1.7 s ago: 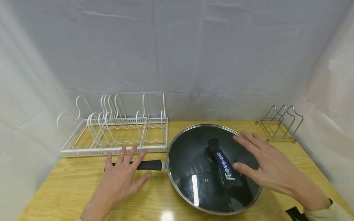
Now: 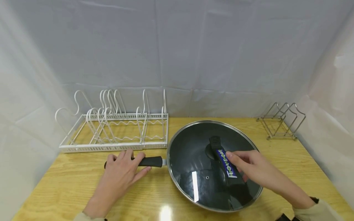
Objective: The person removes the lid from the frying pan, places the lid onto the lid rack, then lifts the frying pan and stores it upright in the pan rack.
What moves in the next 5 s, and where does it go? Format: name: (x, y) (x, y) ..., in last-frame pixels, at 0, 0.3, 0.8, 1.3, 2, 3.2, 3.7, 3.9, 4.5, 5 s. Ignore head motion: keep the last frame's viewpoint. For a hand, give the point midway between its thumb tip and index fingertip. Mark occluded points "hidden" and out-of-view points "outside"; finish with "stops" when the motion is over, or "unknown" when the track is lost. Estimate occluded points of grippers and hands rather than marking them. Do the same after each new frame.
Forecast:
glass lid with black handle: (215, 165) (215, 165) (216, 165) (216, 165) (222, 160) (228, 150) (224, 151) (223, 150) (233, 146) (240, 141)
right hand: (220, 155) (216, 156) (207, 152) (206, 149) (208, 148) (216, 145) (214, 142) (214, 142) (221, 139) (225, 138)

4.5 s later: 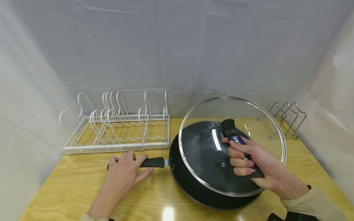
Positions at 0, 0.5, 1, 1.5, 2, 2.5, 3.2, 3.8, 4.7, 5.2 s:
glass lid with black handle: (232, 145) (240, 140) (245, 130) (253, 122) (264, 115) (266, 115) (282, 112) (295, 110) (304, 108) (314, 105)
right hand: (221, 139) (225, 137) (228, 135) (231, 132) (236, 128) (239, 128) (251, 125) (265, 120) (279, 115) (291, 112)

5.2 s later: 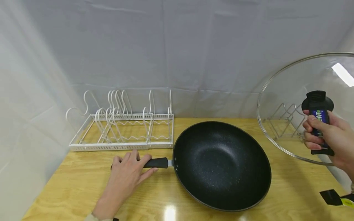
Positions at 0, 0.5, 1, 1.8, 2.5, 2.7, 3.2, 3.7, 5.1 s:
glass lid with black handle: (324, 107) (330, 108) (336, 107) (337, 105) (336, 102) (335, 101) (331, 100) (325, 102) (315, 103)
right hand: (299, 113) (307, 114) (312, 115) (316, 114) (317, 107) (314, 105) (304, 106) (298, 109) (294, 113)

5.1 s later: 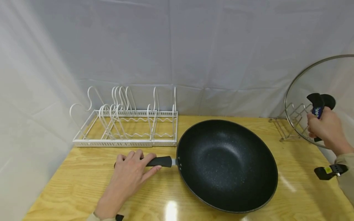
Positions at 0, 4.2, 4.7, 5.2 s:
glass lid with black handle: (326, 103) hidden (332, 111) (333, 110)

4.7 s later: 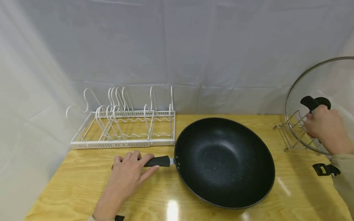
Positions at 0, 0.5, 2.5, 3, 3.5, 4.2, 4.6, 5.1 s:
glass lid with black handle: (325, 106) (326, 106) hidden (328, 113) stops

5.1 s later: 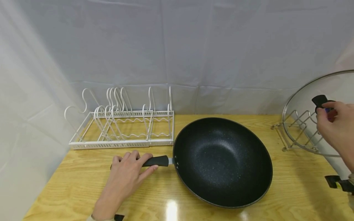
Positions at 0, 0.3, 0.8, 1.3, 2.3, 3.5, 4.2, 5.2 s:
black frying pan: (222, 163) (222, 163) (222, 163) (222, 163) (223, 162) (226, 149) (227, 148) (231, 144)
left hand: (151, 160) (151, 160) (151, 160) (151, 160) (151, 160) (163, 170) (159, 177) (173, 180)
right hand: (316, 108) (303, 115) (276, 124) (260, 136) (252, 142) (244, 124) (252, 131) (246, 128)

